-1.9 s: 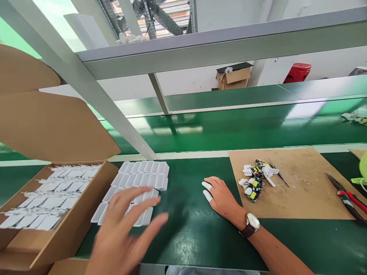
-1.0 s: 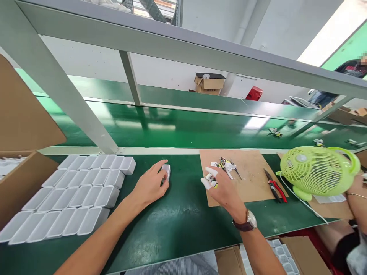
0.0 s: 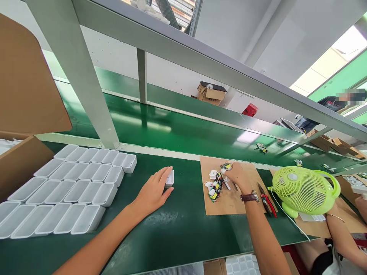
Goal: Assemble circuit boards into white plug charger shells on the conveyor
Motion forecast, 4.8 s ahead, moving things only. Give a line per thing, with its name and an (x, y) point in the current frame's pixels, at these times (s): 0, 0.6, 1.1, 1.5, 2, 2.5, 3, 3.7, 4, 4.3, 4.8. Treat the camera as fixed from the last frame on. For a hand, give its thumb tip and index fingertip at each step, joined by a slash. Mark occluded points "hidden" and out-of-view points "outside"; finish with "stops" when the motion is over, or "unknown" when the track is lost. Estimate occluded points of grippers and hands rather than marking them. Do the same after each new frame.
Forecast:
white charger shell: (170, 178) (162, 176) (163, 177) (167, 179) stops
circuit board with white plug cap: (227, 167) (179, 181) (182, 177) stops
left hand: (170, 186)/(173, 169) (163, 183)/(163, 164) (165, 186)/(163, 164) (166, 186)/(170, 165) (165, 186)/(172, 167) stops
right hand: (227, 171)/(227, 169) (184, 187)/(179, 173) (187, 186)/(184, 171) (183, 189)/(184, 174) (184, 189)/(181, 174) (185, 189)/(182, 173) (185, 189)/(183, 171) (186, 190)/(182, 172) (186, 189)/(183, 171) stops

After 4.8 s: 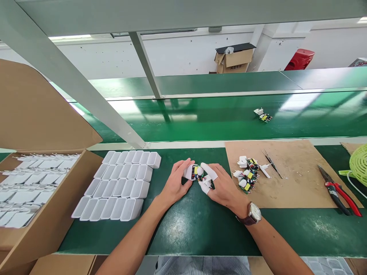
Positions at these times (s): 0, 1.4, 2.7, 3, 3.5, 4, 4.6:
circuit board with white plug cap: (197, 172) (192, 170) (191, 172) (190, 171) (191, 171) (189, 174) (187, 173)
circuit board with white plug cap: (264, 116) (264, 116) (264, 116) (264, 116) (264, 116) (264, 116) (205, 124)
left hand: (190, 178)/(192, 161) (193, 179)/(189, 159) (184, 172)/(178, 157) (184, 170)/(179, 156) (184, 171)/(179, 156) (182, 171)/(177, 157) (180, 173)/(177, 156)
right hand: (208, 180)/(200, 163) (206, 179)/(198, 168) (199, 180)/(191, 170) (200, 180)/(191, 171) (199, 180)/(192, 171) (206, 143)/(207, 133) (206, 128)/(208, 119)

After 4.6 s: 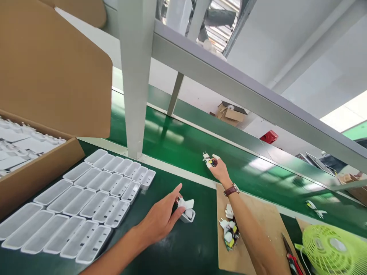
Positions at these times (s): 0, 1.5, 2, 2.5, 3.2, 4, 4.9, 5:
white charger shell: (187, 215) (195, 217) (197, 217) (185, 212) (192, 216) stops
circuit board with white plug cap: (187, 209) (197, 202) (195, 204) (186, 206) (194, 211) (194, 209) (194, 213) (193, 212)
circuit board with white plug cap: (209, 161) (226, 200) stops
left hand: (180, 207)/(181, 186) (197, 234)/(196, 198) (198, 228)/(200, 205) (189, 221)/(189, 196) (192, 226)/(198, 222) (196, 216)/(198, 218) (197, 229)/(200, 222) (195, 231)/(199, 222)
right hand: (209, 165)/(211, 157) (204, 211)/(195, 209) (204, 212)/(193, 214) (195, 223)/(195, 216) (187, 227)/(196, 198) (187, 226)/(197, 200) (184, 231)/(192, 199) (184, 233)/(193, 198)

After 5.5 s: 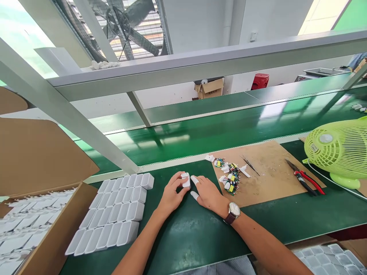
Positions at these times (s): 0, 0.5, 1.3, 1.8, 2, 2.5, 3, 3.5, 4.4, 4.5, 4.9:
white charger shell: (186, 182) (203, 163) stops
circuit board with white plug cap: (185, 177) (202, 158) stops
circuit board with white plug cap: (217, 162) (217, 162) (217, 164) (219, 174) (202, 190) (200, 191) (196, 185) (188, 187) stops
white charger shell: (147, 181) (147, 181) (147, 180) (176, 184) (175, 186) (177, 189) (178, 188) (180, 189) stops
left hand: (187, 186)/(189, 180) (203, 165)/(206, 159) (147, 187)/(146, 187) (178, 189)/(179, 191) (178, 192)/(178, 194) (180, 197)/(179, 197) (185, 198)/(175, 176) (186, 195)/(179, 177) (186, 195)/(181, 178) stops
right hand: (195, 194)/(190, 181) (197, 194)/(195, 190) (222, 165)/(221, 164) (220, 179)/(218, 164) (205, 198)/(202, 181) (207, 196)/(194, 181) (202, 190)/(193, 179) (196, 195)/(187, 182) stops

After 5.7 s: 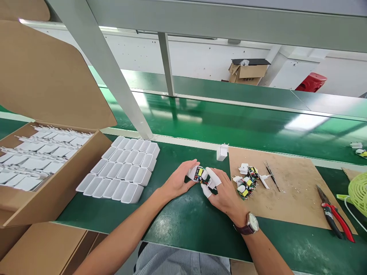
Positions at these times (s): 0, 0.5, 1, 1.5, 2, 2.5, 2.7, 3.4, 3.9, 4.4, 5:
circuit board with white plug cap: (202, 174) (202, 174) (201, 173) (201, 173) (201, 173) (201, 173) (201, 175) (192, 170) (191, 171) (190, 173) (190, 169)
left hand: (197, 181)/(197, 162) (198, 180)/(198, 162) (197, 179)/(198, 161) (197, 179)/(198, 161) (196, 180)/(196, 161) (197, 180)/(196, 162) (197, 182)/(198, 164) (189, 175)/(189, 158) (190, 178)/(184, 153) (196, 187)/(182, 153) (191, 174)/(188, 156)
right hand: (208, 183)/(205, 169) (209, 184)/(205, 169) (208, 183)/(205, 168) (209, 183)/(205, 168) (208, 183)/(204, 166) (207, 182)/(203, 166) (204, 183)/(202, 167) (202, 182)/(196, 172) (196, 183)/(189, 176) (197, 180)/(189, 172) (197, 179)/(192, 170)

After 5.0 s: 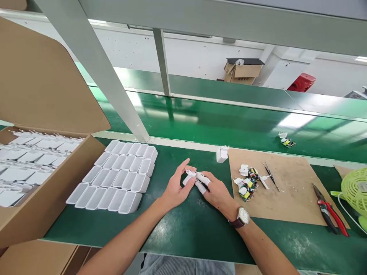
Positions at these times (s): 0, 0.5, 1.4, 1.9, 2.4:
left hand: (193, 180)/(189, 161) (192, 175)/(191, 167) (196, 187)/(190, 163) (206, 200)/(199, 171) (206, 200)/(199, 172)

